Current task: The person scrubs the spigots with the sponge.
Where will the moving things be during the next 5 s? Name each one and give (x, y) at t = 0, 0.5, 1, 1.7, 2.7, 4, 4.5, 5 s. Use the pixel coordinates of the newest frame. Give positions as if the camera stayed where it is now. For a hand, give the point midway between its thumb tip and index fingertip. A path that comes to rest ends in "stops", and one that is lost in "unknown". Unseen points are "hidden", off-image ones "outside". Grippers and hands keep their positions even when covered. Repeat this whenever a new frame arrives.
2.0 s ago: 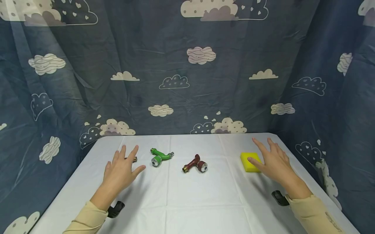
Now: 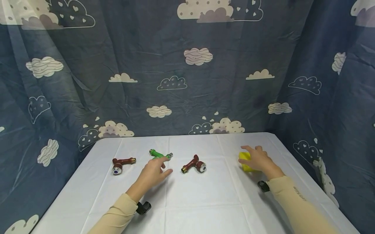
yellow sponge: (247, 162) (246, 161) (246, 161) (246, 161) (247, 163) (238, 170) (235, 170) (223, 166)
left hand: (177, 164) (182, 169) (183, 170) (183, 170) (187, 165) (192, 168) (193, 167) (194, 162)
right hand: (246, 153) (246, 156) (246, 156) (248, 154) (246, 156) (236, 162) (234, 162) (221, 159)

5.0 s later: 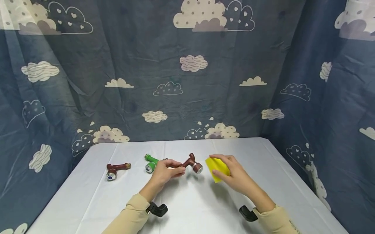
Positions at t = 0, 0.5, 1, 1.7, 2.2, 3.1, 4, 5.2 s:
yellow sponge: (217, 169) (201, 166) (197, 166) (196, 162) (197, 159) (194, 157) (193, 159) (201, 155)
dark red spigot: (190, 162) (193, 160) (190, 157) (188, 156) (186, 157) (187, 164) (181, 163) (186, 162)
left hand: (189, 166) (193, 165) (191, 165) (187, 165) (185, 166) (187, 167) (184, 164) (179, 166)
right hand: (216, 163) (199, 167) (195, 170) (194, 166) (195, 163) (193, 160) (191, 164) (200, 155)

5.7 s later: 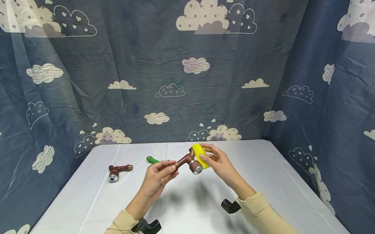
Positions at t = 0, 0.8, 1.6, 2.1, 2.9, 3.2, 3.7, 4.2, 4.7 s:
yellow sponge: (202, 156) (199, 153) (191, 156) (193, 158) stops
dark red spigot: (189, 159) (189, 157) (185, 164) (186, 166) (185, 166) (182, 165) (182, 164) stops
left hand: (181, 164) (189, 167) (193, 162) (190, 161) (189, 162) (189, 163) (188, 163) (187, 162) (185, 161)
right hand: (204, 150) (203, 146) (196, 150) (195, 152) (192, 155) (191, 156) stops

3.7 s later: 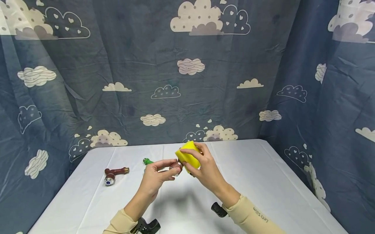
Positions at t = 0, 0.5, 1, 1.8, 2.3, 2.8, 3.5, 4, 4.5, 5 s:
dark red spigot: (179, 165) (179, 165) (178, 163) (172, 150) (168, 145) (167, 145) (168, 150) (176, 155) (180, 154) (185, 161)
left hand: (184, 164) (183, 163) (182, 162) (171, 155) (167, 152) (167, 151) (172, 154) (179, 157) (182, 157) (186, 163)
right hand: (188, 157) (188, 158) (189, 159) (189, 164) (192, 157) (197, 150) (197, 152) (197, 151) (195, 152) (197, 148)

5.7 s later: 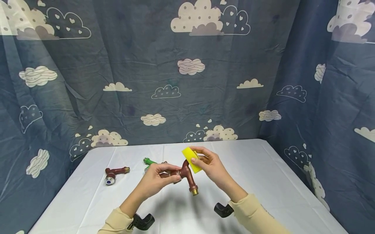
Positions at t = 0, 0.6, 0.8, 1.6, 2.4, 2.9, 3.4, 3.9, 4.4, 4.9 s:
yellow sponge: (192, 159) (191, 163) (192, 166) (198, 168) (190, 156) (188, 153) (187, 157) (192, 157) (194, 156) (198, 161)
dark red spigot: (186, 172) (186, 176) (181, 166) (181, 162) (181, 166) (181, 171) (180, 168) (178, 156) (179, 154) (182, 163)
left hand: (187, 172) (184, 168) (182, 166) (181, 162) (186, 162) (189, 164) (186, 164) (183, 160) (181, 158) (182, 165)
right hand: (195, 153) (191, 166) (191, 169) (201, 163) (194, 155) (190, 155) (189, 159) (193, 160) (199, 151) (201, 150)

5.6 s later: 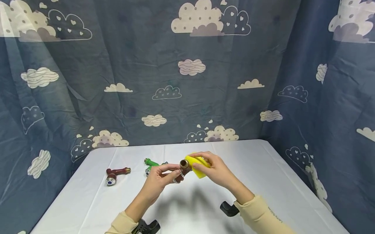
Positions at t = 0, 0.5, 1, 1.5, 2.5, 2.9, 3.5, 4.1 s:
yellow sponge: (197, 166) (195, 161) (195, 163) (195, 166) (194, 168) (196, 164) (197, 153) (196, 153)
dark red spigot: (185, 168) (188, 168) (190, 169) (191, 171) (181, 165) (178, 173) (187, 167) (186, 165)
left hand: (187, 169) (188, 168) (190, 168) (190, 170) (186, 167) (185, 164) (191, 162) (191, 161)
right hand: (196, 160) (196, 157) (197, 159) (197, 162) (193, 174) (195, 170) (199, 155) (198, 155)

